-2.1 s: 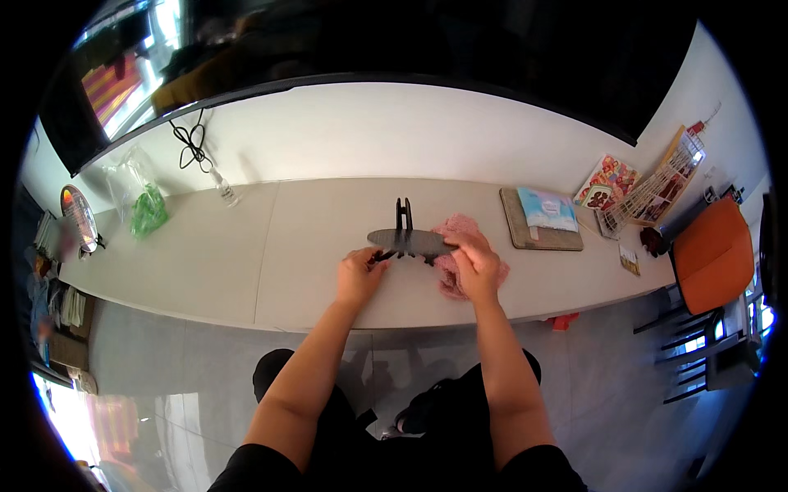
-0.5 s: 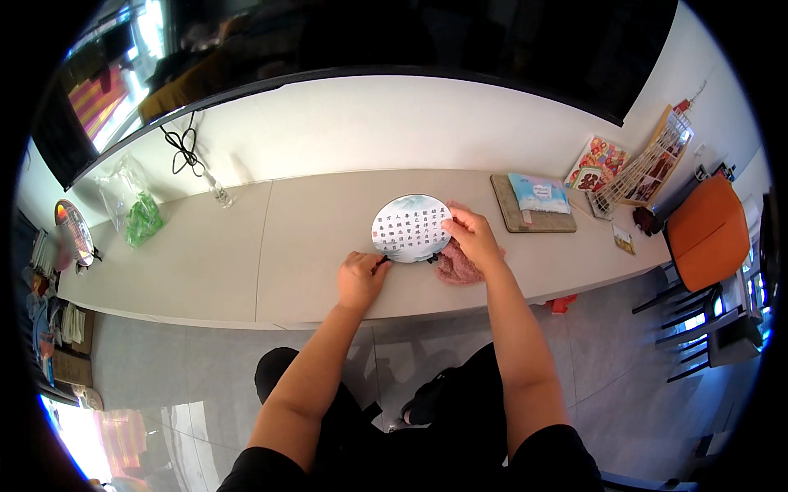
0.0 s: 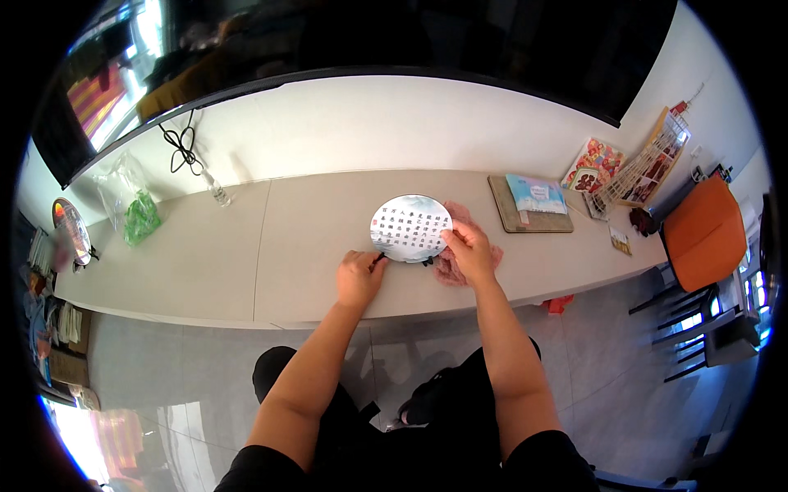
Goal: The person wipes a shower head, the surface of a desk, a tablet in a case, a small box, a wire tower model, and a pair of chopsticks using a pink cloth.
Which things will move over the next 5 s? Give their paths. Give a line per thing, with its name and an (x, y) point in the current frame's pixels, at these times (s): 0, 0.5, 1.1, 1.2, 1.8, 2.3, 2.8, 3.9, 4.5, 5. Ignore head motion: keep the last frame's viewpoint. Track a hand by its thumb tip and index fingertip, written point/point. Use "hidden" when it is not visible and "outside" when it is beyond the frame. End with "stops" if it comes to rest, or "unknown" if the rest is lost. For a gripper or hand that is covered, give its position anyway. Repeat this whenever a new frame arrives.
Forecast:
round white calligraphy plate: (411, 229) (409, 230) (415, 228) (413, 229) (429, 225) (412, 231) stops
black plate stand: (405, 262) (405, 263) (420, 266) (423, 265) (428, 263) (432, 260) stops
pink cloth: (453, 263) (453, 263) (454, 252) (456, 244) (380, 216) (479, 236) (471, 247) (461, 235) (437, 179) (452, 189)
left hand: (384, 261)/(378, 257) (383, 262)/(377, 258) (387, 242)/(384, 233) (385, 246)/(383, 240) (382, 248)/(381, 245) stops
right hand: (444, 233)/(438, 225) (442, 232)/(441, 221) (451, 266)/(449, 248) (458, 265)/(459, 245) (386, 250)/(369, 220) (473, 250)/(492, 226) (464, 273)/(476, 252) (474, 261)/(480, 233) (457, 225)/(456, 193) (468, 211)/(469, 188)

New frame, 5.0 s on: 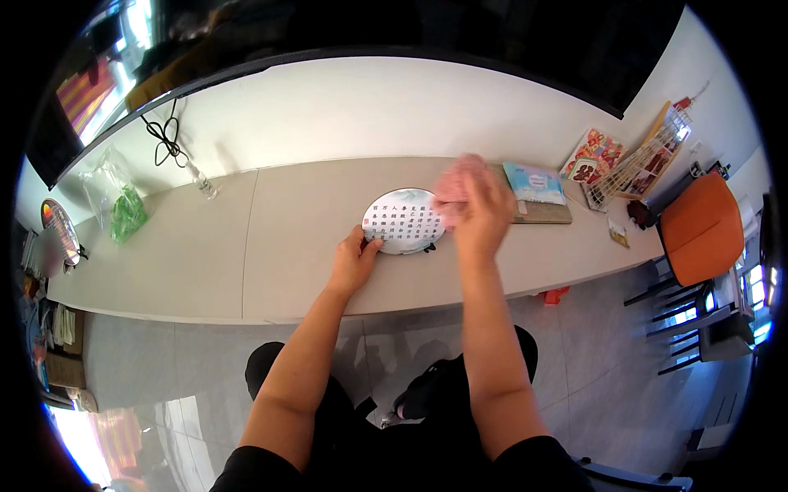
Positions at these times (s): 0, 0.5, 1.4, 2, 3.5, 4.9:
round white calligraphy plate: (404, 221) (407, 220) (408, 212) (405, 220) (318, 196) (332, 202)
black plate stand: (428, 248) hidden hidden (429, 249) (354, 219) (355, 243)
pink cloth: (465, 186) (427, 267) (400, 246) (454, 279) (435, 222) (391, 220)
left hand: (379, 239)/(370, 240) (379, 240)/(370, 241) (376, 245)/(374, 234) (381, 244)/(372, 239) (309, 233)/(297, 217) (312, 234)/(303, 215)
right hand: (467, 201)/(468, 177) (418, 280)/(414, 251) (386, 254)/(387, 235) (420, 284)/(425, 272) (423, 232)/(415, 221) (357, 228)/(354, 217)

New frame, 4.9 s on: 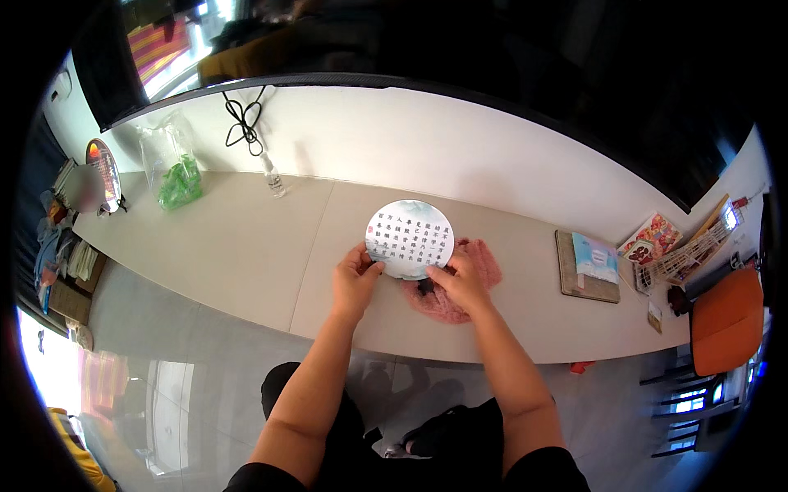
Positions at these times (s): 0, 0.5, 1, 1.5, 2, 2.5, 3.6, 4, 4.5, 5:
round white calligraphy plate: (410, 239) (403, 259) (413, 258) (416, 269) (399, 243) (329, 213) (291, 200) stops
black plate stand: (422, 284) (423, 293) (432, 289) (431, 303) (413, 272) (351, 239) (297, 231) stops
pink cloth: (465, 276) (465, 276) (504, 273) (475, 282) (452, 292) (454, 294) (383, 242) (369, 198) (513, 226) (410, 376)
left hand: (380, 264)/(374, 242) (374, 273)/(371, 275) (377, 276)/(370, 281) (378, 275)/(372, 279) (367, 264)/(359, 273) (302, 239)/(299, 248) (326, 264)/(320, 250) (355, 278)/(350, 262) (397, 303)/(392, 284) (390, 326)/(388, 310)
right hand: (428, 270)/(426, 259) (422, 296)/(429, 265) (505, 283)/(503, 262) (467, 264)/(464, 262) (454, 299)/(459, 289) (377, 255)/(391, 228) (360, 270)/(361, 246) (345, 208)/(339, 195) (491, 232)/(493, 215) (436, 377)/(420, 366)

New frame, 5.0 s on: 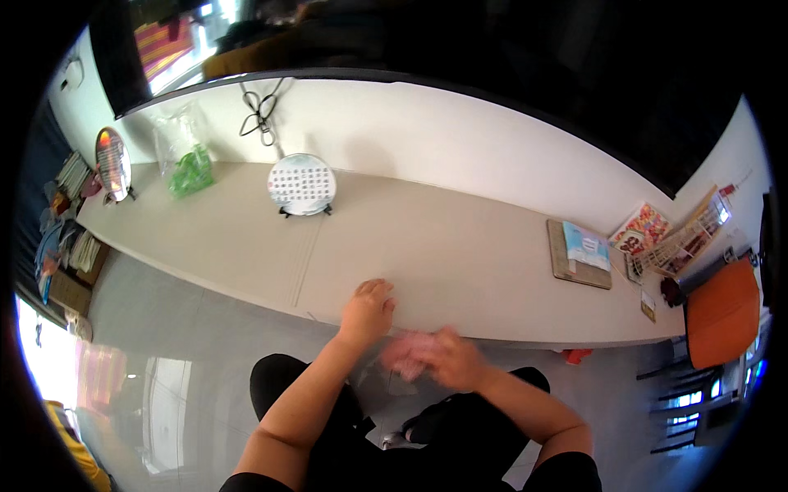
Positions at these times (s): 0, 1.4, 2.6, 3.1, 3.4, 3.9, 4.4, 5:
pink cloth: (410, 353) (427, 311) (434, 274) (429, 297) (312, 267) (343, 281) (522, 322) (304, 304)
left hand: (391, 303)/(389, 288) (378, 303)/(367, 285) (425, 308)/(414, 293) (369, 307)/(357, 292) (291, 282)/(291, 269) (321, 282)/(325, 274) (389, 322)/(371, 295) (307, 314)/(305, 303)
right hand: (435, 352)/(419, 340) (408, 345)/(402, 328) (430, 310)/(431, 282) (429, 328)/(423, 304) (317, 309)/(309, 284) (349, 319)/(336, 303) (499, 342)/(515, 319) (329, 339)/(313, 322)

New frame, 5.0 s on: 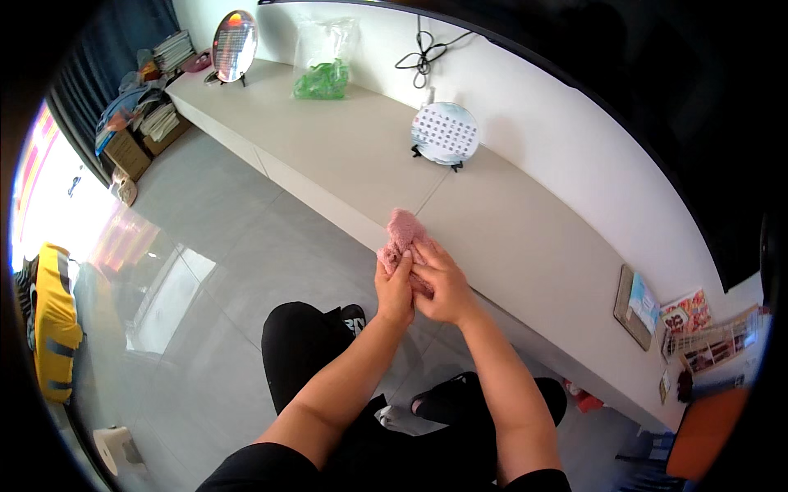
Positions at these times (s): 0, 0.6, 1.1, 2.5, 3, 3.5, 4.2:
pink cloth: (404, 241) (378, 247) (317, 207) (367, 184) (413, 206) (484, 261) (484, 284)
left hand: (404, 250)/(404, 240) (392, 247)/(383, 238) (336, 211)/(333, 205) (405, 205)/(395, 194) (428, 240)/(431, 226) (466, 284)/(481, 278) (443, 276)/(453, 252)
right hand: (418, 282)/(411, 260) (434, 269)/(453, 241) (430, 267)/(448, 239) (476, 270)/(481, 250) (470, 277)/(482, 256) (467, 280)/(481, 256) (473, 299)/(477, 280)

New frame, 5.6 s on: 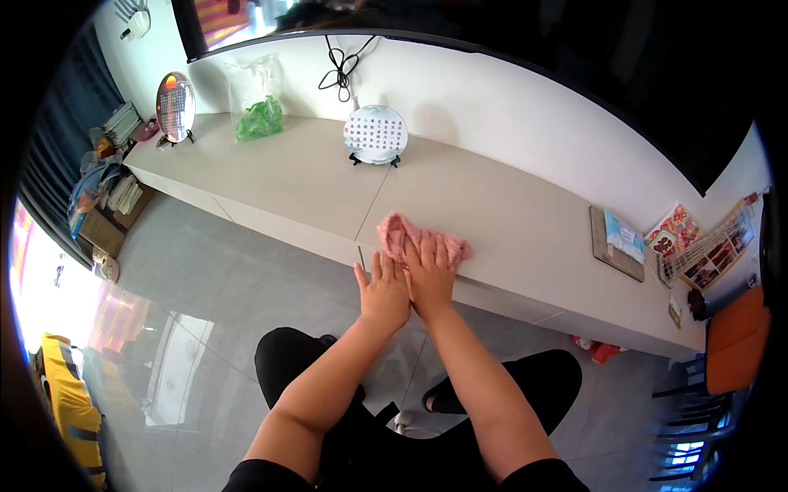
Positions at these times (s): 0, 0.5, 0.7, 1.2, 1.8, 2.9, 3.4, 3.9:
pink cloth: (419, 242) (474, 269) (417, 244) (428, 248) (385, 223) (422, 263) (402, 290) (376, 264)
left hand: (402, 295)/(396, 265) (413, 298)/(406, 266) (401, 295)/(395, 276) (411, 289)/(406, 274) (382, 280)/(368, 244) (391, 286)/(384, 251) (374, 304)/(364, 276) (369, 281)/(348, 257)
right hand: (411, 265)/(411, 240) (457, 298)/(460, 267) (409, 278)/(407, 246) (422, 275)/(425, 256) (378, 240)/(376, 222) (404, 294)/(397, 285) (406, 296)/(391, 281) (377, 285)/(374, 275)

